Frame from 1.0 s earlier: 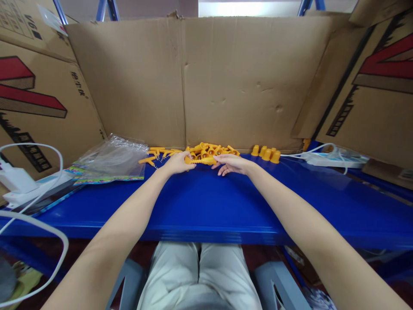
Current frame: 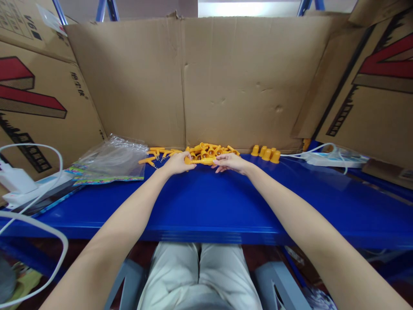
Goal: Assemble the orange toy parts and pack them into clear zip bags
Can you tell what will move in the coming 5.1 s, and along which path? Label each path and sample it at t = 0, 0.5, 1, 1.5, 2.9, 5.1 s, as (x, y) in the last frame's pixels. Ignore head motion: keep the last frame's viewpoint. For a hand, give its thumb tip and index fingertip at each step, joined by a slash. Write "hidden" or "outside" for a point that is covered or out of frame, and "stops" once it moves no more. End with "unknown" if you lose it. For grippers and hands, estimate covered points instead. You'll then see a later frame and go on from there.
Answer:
orange T-handle corkscrew: (148, 160) (148, 160) (148, 160) (148, 160) (148, 160) (161, 161)
left hand: (196, 166)/(191, 161) (196, 166)/(191, 162) (196, 166)/(191, 161) (199, 165)/(193, 155) (198, 169)/(196, 171) (175, 160)/(161, 158)
right hand: (211, 162)/(211, 162) (211, 160)/(211, 164) (210, 159)/(212, 164) (212, 154)/(213, 155) (221, 155)/(224, 141) (267, 159)/(266, 158)

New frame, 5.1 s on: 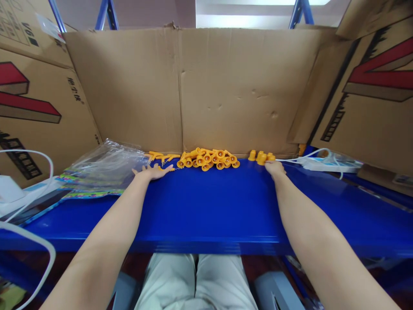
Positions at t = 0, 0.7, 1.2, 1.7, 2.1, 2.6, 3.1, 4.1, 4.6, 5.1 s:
orange T-handle corkscrew: (157, 167) (162, 168) (166, 169) (169, 171) (178, 165) (180, 165) (186, 167) (187, 167) (189, 166) (193, 166)
orange plastic sleeve: (270, 158) (268, 160) (270, 158) (262, 144) (231, 142) (211, 165) (207, 166) (206, 167) (208, 167) hidden
right hand: (264, 164)/(264, 163) (262, 167)/(260, 167) (265, 164)/(268, 159) (261, 149)/(264, 143) (231, 148)/(234, 141) (214, 168)/(212, 161) (207, 171)/(206, 163) (208, 163)/(213, 172) (207, 171)/(203, 168) unknown

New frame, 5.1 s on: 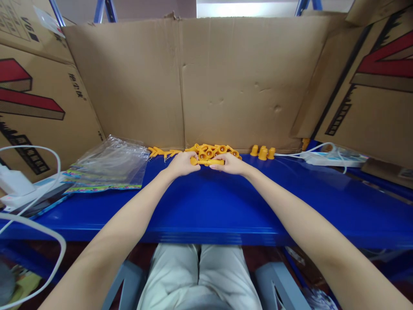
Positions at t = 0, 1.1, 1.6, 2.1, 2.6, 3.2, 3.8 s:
orange T-handle corkscrew: (196, 161) (193, 161) (193, 162) (218, 130) (215, 135) (211, 145) hidden
orange plastic sleeve: hidden (215, 161) (214, 163) (234, 137) (224, 139) (217, 149) hidden
left hand: (198, 166)/(197, 163) (202, 166)/(195, 165) (200, 167)/(195, 163) (192, 163)/(191, 158) (192, 166)/(190, 167) (192, 166)/(191, 168) (181, 166)/(176, 163)

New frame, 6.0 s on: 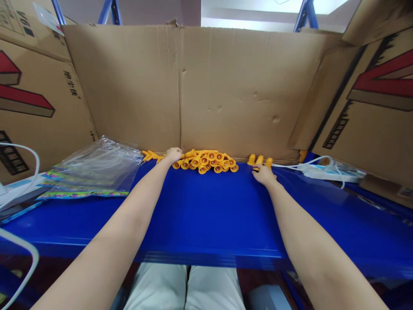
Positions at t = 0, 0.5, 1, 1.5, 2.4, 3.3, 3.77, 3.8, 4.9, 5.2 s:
orange T-handle corkscrew: hidden (162, 157) (162, 145) (162, 151) (172, 146) (180, 161) stops
orange plastic sleeve: (259, 162) (259, 162) (259, 162) (257, 163) (254, 164) (207, 157) (206, 158) (205, 159) (202, 164) (199, 164)
left hand: (180, 153)/(182, 153) (166, 157)/(163, 156) (164, 142)/(164, 141) (170, 153)/(167, 155) (176, 152)/(175, 152) (180, 165)/(182, 159) (182, 165)/(183, 159) (182, 166)/(184, 160) (183, 169)/(184, 165) (182, 168)/(184, 165)
right hand: (252, 170)/(251, 166) (256, 169)/(254, 168) (255, 168)/(253, 167) (256, 168)/(256, 165) (253, 168)/(257, 162) (211, 162)/(212, 152) (208, 162)/(210, 153) (207, 163)/(209, 154) (208, 155)/(210, 169) (205, 161)/(209, 171)

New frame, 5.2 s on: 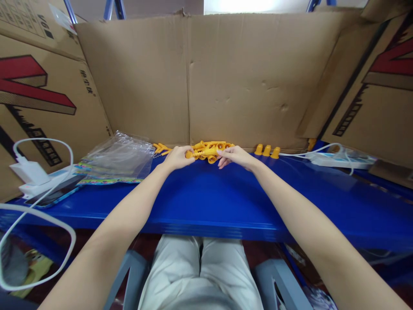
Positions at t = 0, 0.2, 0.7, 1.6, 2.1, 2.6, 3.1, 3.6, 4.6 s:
orange T-handle corkscrew: (191, 154) (191, 155) (191, 156) (192, 159) (195, 159) (193, 160) (194, 160) (193, 158) (210, 125)
orange plastic sleeve: (210, 152) (210, 153) (211, 152) (211, 159) (217, 160) (211, 160) (213, 160) (215, 158) (218, 127)
left hand: (192, 158)/(193, 155) (192, 159)/(193, 155) (193, 160)/(193, 156) (194, 165)/(194, 164) (199, 164)/(196, 163) (201, 164)/(194, 164) (202, 164)/(194, 164) (202, 163)/(195, 159) (194, 154)/(193, 141)
right hand: (214, 151)/(218, 160) (214, 152)/(215, 154) (213, 156)/(213, 149) (212, 163)/(208, 160) (212, 166)/(212, 164) (212, 164)/(209, 160) (212, 165)/(213, 165) (210, 163)/(207, 156) (217, 129)/(218, 127)

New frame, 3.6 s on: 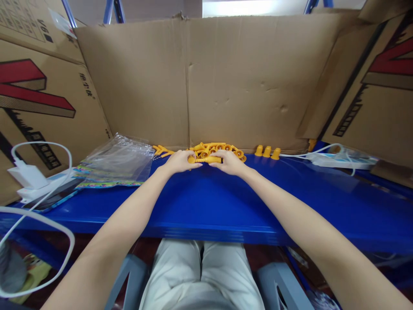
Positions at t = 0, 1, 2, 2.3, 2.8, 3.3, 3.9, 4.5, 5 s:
orange T-handle corkscrew: (193, 159) (210, 127) (209, 143) stops
orange plastic sleeve: (215, 159) (217, 128) (214, 146) stops
left hand: (202, 165)/(195, 161) (194, 156)/(192, 142) (196, 161)/(196, 151) (196, 162)/(197, 155) (197, 164)/(197, 158) (197, 164)/(198, 160) (196, 164)/(197, 160) (174, 163)/(173, 161) (168, 159)/(165, 150)
right hand: (210, 164)/(207, 157) (217, 131)/(218, 128) (207, 145)/(213, 145) (223, 135)/(228, 134) (251, 154)/(253, 148) (257, 152)/(258, 145) (255, 153)/(260, 147) (251, 157)/(254, 156) (252, 162)/(253, 161)

